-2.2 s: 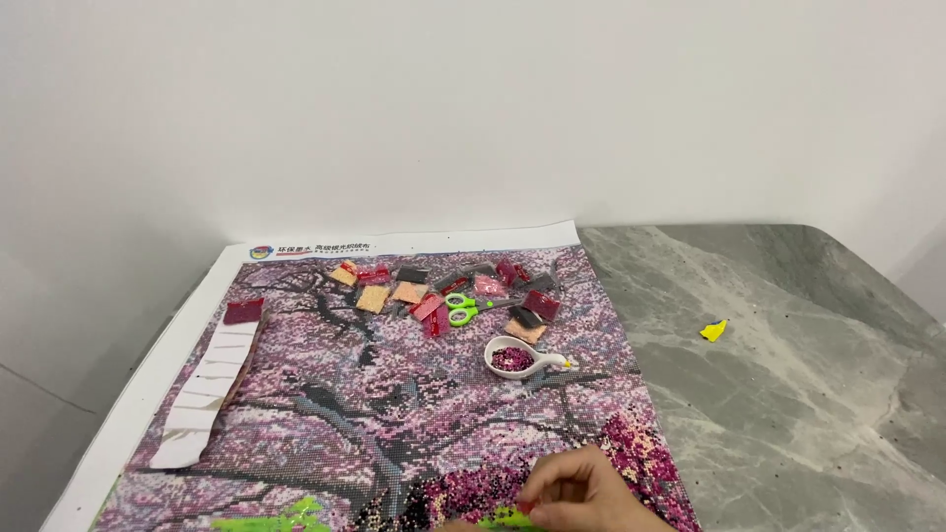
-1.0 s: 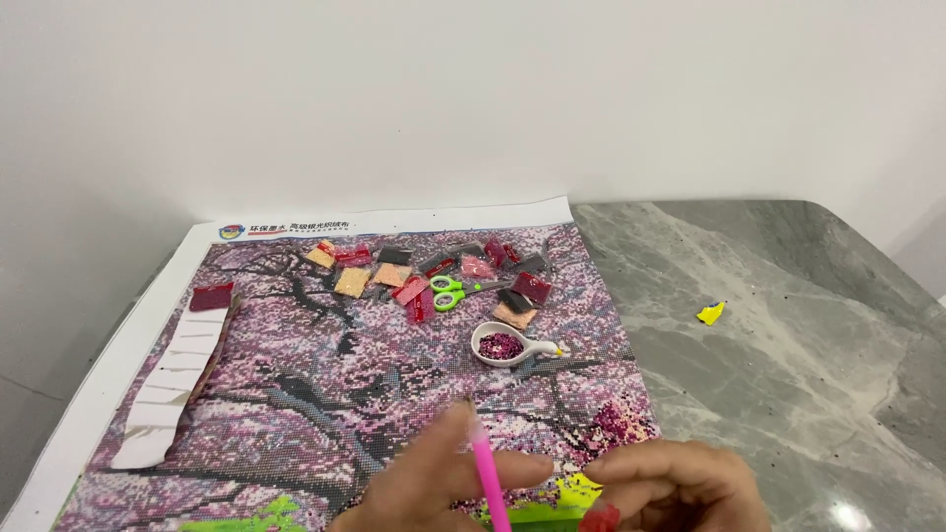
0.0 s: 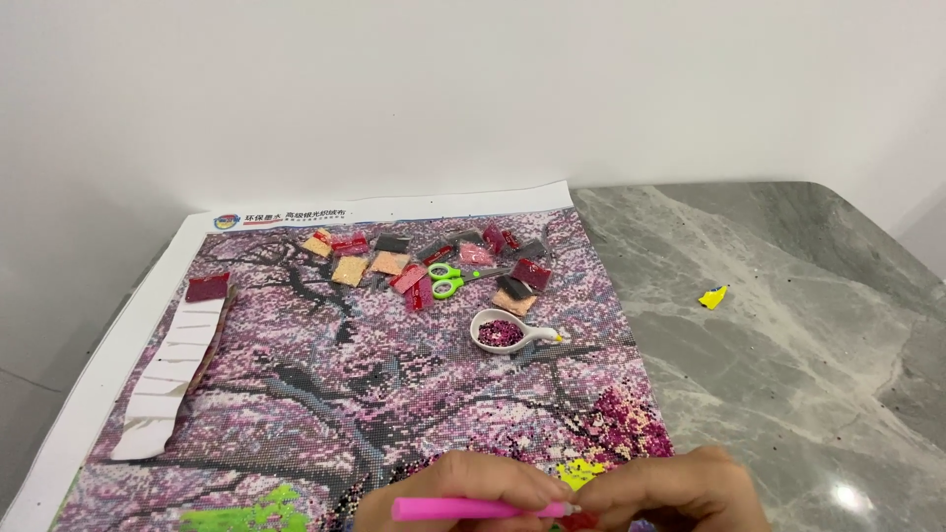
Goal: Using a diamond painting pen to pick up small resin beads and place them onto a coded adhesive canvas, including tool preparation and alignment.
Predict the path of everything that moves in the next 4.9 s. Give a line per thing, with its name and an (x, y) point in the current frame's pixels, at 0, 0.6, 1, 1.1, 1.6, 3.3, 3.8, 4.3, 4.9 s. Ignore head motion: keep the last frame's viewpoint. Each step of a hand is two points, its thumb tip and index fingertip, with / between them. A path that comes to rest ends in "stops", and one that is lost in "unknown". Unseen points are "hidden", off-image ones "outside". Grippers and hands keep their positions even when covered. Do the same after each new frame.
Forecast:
pink diamond painting pen: (482, 508) (478, 514) (481, 527) (481, 526) hidden (489, 507) (488, 510) (491, 510) (511, 475)
small red wax square: (578, 522) (589, 527) hidden hidden hidden outside outside outside hidden
left hand: (546, 527)/(560, 509) outside/(537, 515) (552, 531)/outside outside unknown
right hand: outside/(575, 510) outside/(582, 527) outside outside (597, 523)/(592, 524) (612, 524)/(600, 528) outside/(602, 529) (640, 522)/(601, 527) (625, 415)/(601, 445)

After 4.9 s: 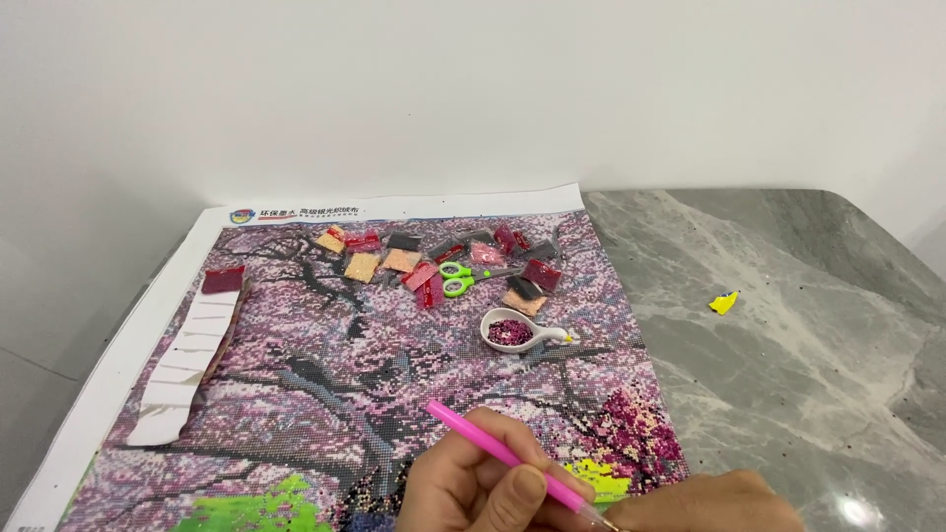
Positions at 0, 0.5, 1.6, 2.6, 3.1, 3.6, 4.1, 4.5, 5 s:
pink diamond painting pen: (520, 465) (541, 473) (464, 494) (461, 508) (476, 501) (424, 514) outside outside outside
small red wax square: hidden hidden hidden hidden hidden outside outside stops
left hand: (543, 463)/(540, 464) (549, 454)/(556, 467) (513, 512)/(516, 494) (501, 528)/(506, 508) (521, 515)/(512, 499) outside/(463, 513) outside outside outside
right hand: (633, 415)/(608, 444) (552, 406)/(554, 449) outside/(618, 514) outside outside (532, 526)/outside (488, 522)/outside stops

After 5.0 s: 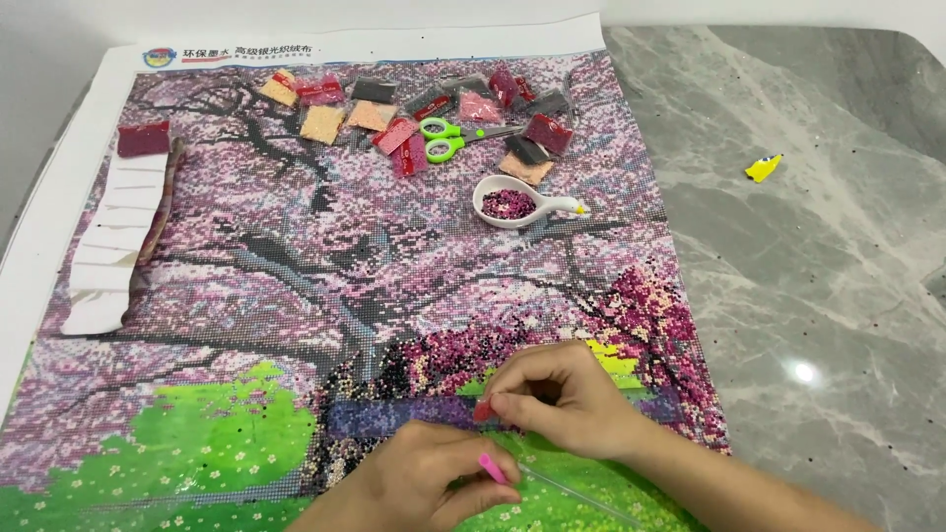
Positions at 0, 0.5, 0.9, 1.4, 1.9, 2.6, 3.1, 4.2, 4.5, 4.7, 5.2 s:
pink diamond painting pen: (491, 467) (485, 464) (513, 522) (507, 517) (438, 488) (420, 444) (412, 417) (409, 403) (405, 401) (404, 394) (417, 396)
small red wax square: (483, 409) (482, 409) (481, 408) (482, 408) (482, 405) (510, 389) hidden hidden hidden hidden hidden
left hand: (516, 494)/(508, 483) (515, 501)/(515, 484) outside/(540, 530) outside/(534, 528) (465, 530)/(479, 515) (441, 471)/(451, 457) (442, 436)/(448, 425) (442, 419)/(449, 409) (435, 416)/(444, 404) (432, 408)/(442, 399) (442, 408)/(449, 401)
right hand: (488, 399)/(479, 410) (487, 400)/(478, 409) (485, 399)/(476, 409) (485, 401)/(476, 410) (487, 395)/(480, 406) (515, 379)/(536, 401) (517, 411)/(503, 424) (483, 445)/(485, 426) (480, 442)/(481, 425) (481, 444)/(481, 426) (486, 437)/(483, 420)

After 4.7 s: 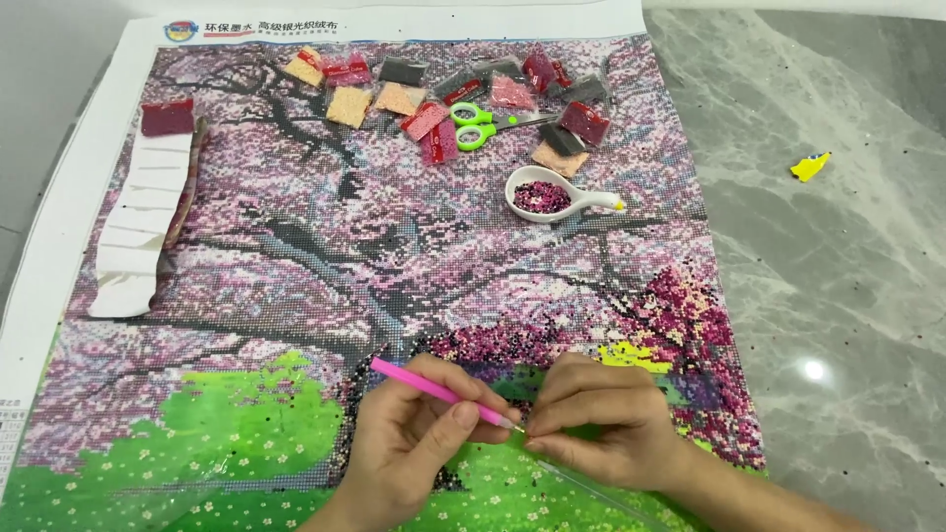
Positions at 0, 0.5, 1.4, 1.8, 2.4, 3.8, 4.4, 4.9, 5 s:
pink diamond painting pen: (446, 396) (458, 398) (432, 394) (452, 390) (450, 381) (445, 371) (453, 378) stops
left hand: (475, 412)/(485, 402) (484, 411)/(489, 403) (469, 405)/(476, 399) (479, 401)/(491, 389) (476, 396)/(485, 377) (465, 385)/(474, 381) (472, 392)/(479, 385) stops
right hand: (525, 450)/(525, 432) (530, 443)/(526, 425) (543, 409)/(537, 399) (543, 390)/(535, 387) (532, 392)/(523, 390) (526, 399)/(514, 396) (523, 405)/(508, 401) (508, 421)/(492, 405) (506, 426)/(489, 403)

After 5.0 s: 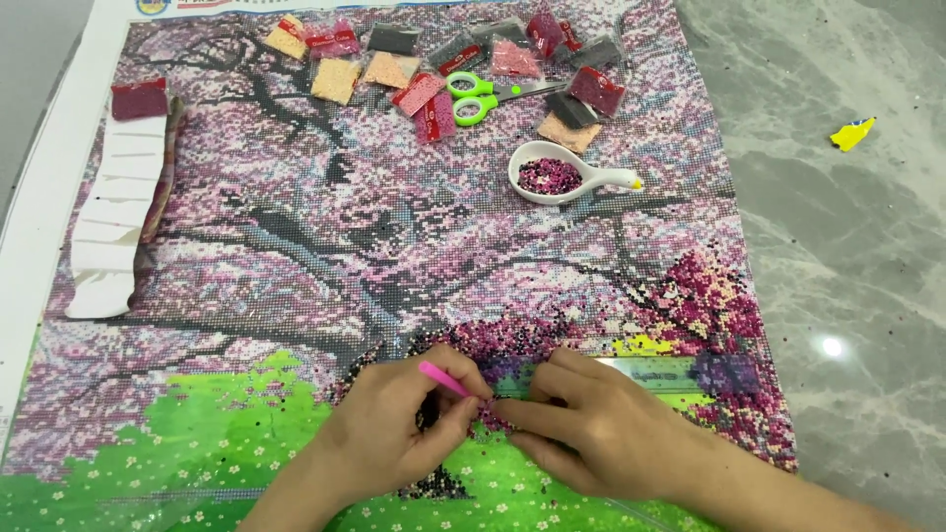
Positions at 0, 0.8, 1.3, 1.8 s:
pink diamond painting pen: (452, 384) (427, 369) (393, 359) (408, 340)
clear blue plastic ruler: (563, 375) (563, 375) (563, 375) (551, 397)
left hand: (474, 403)/(479, 393) (453, 380)/(459, 377) (439, 361)/(442, 346) (454, 397)/(473, 375)
right hand: (510, 437)/(491, 411) (497, 461)/(491, 407) (495, 467)/(488, 409) (508, 453)/(492, 374)

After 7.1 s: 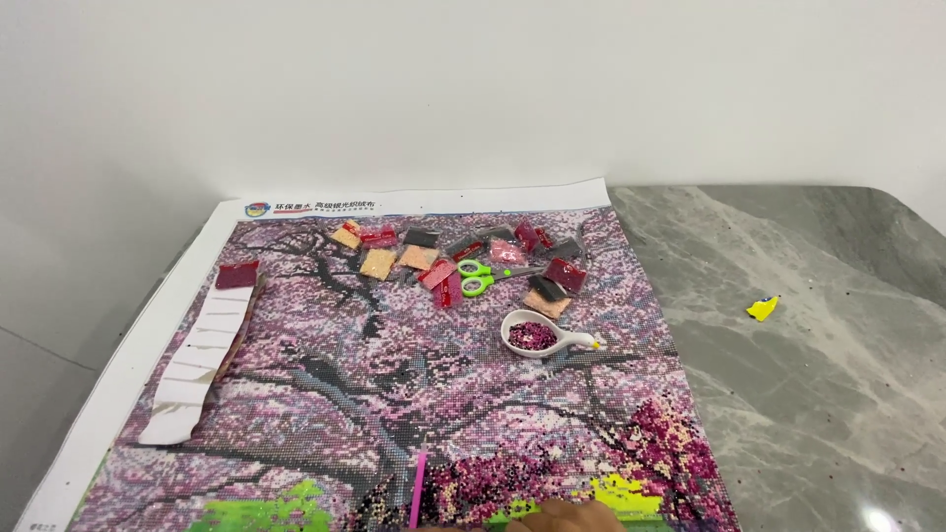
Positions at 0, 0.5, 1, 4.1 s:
clear blue plastic ruler: hidden outside (547, 529) (540, 529)

